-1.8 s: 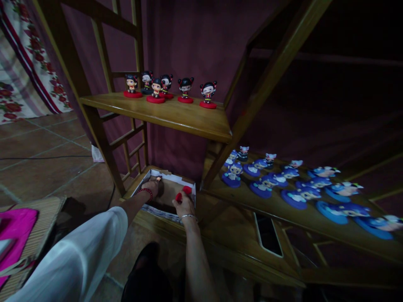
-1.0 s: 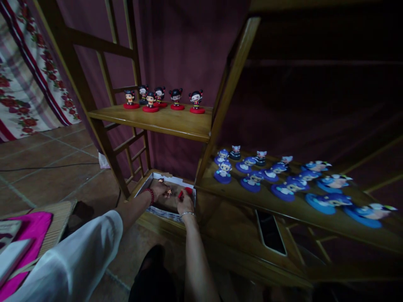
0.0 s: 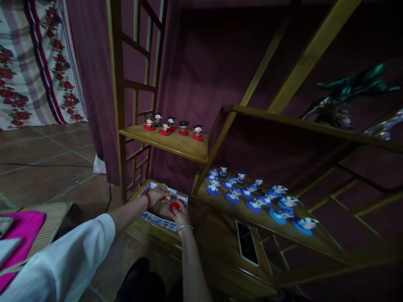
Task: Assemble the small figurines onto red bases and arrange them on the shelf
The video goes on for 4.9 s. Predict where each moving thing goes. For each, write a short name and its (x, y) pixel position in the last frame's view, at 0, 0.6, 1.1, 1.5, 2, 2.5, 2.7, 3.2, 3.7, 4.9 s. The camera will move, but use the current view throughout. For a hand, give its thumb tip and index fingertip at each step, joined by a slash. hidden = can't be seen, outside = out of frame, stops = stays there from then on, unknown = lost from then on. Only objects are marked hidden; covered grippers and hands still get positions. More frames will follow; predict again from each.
round red base: (174, 206) (165, 209) (165, 212) (160, 212) (155, 212) (158, 208) stops
right hand: (174, 206)/(175, 199) (166, 200)/(169, 201) (168, 201)/(169, 203) (163, 202)/(164, 204) (162, 200)/(166, 199) (163, 203)/(172, 192) (164, 202)/(173, 191) (162, 205)/(170, 192) (161, 205)/(168, 193) (157, 208)/(164, 194)

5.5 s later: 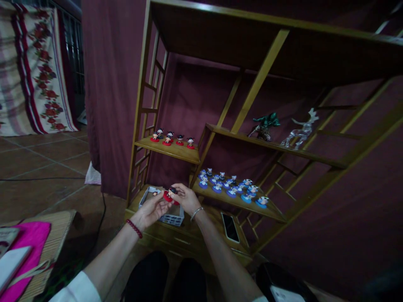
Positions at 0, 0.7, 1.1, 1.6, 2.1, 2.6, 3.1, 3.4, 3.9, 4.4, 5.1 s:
small black-haired boy figurine: (171, 192) (170, 190) (170, 190) (171, 190) (171, 189) (171, 184) (175, 177) (176, 172) (179, 160) (184, 149) (183, 145)
round red base: (167, 196) (165, 195) (166, 195) (167, 195) (168, 194) (168, 188) (173, 182) (173, 177) (176, 164) (181, 153) (181, 149)
left hand: (165, 192)/(170, 195) (163, 189)/(169, 196) (164, 189)/(170, 196) (165, 190)/(170, 196) (166, 189)/(171, 194) (165, 185)/(171, 189) (170, 178)/(174, 182) (171, 173)/(176, 178) (172, 163)/(175, 165) (173, 160)/(177, 155) (174, 157)/(180, 151)
right hand: (170, 196)/(171, 189) (169, 194)/(169, 187) (170, 193)/(168, 184) (169, 193)/(168, 185) (170, 192)/(168, 183) (170, 192)/(171, 178) (172, 188)/(173, 175) (173, 181)/(175, 169) (175, 168)/(177, 159) (179, 156)/(182, 147) (178, 152)/(182, 141)

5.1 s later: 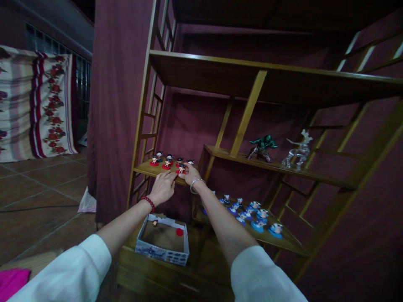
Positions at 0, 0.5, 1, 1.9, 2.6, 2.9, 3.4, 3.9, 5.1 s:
left hand: (173, 183)/(179, 175) (175, 176)/(178, 175) stops

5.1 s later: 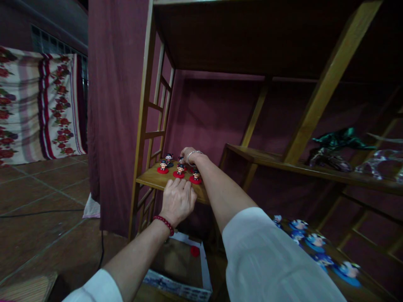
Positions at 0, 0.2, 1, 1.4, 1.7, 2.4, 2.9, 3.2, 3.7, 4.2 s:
right hand: (182, 164)/(180, 161) (181, 164)/(180, 160) (188, 157)/(186, 151) (209, 167)/(209, 157) (206, 173)/(211, 164) (206, 176)/(211, 172) (206, 176)/(213, 173) (208, 181)/(215, 174) (203, 186)/(198, 174) (203, 187)/(198, 177)

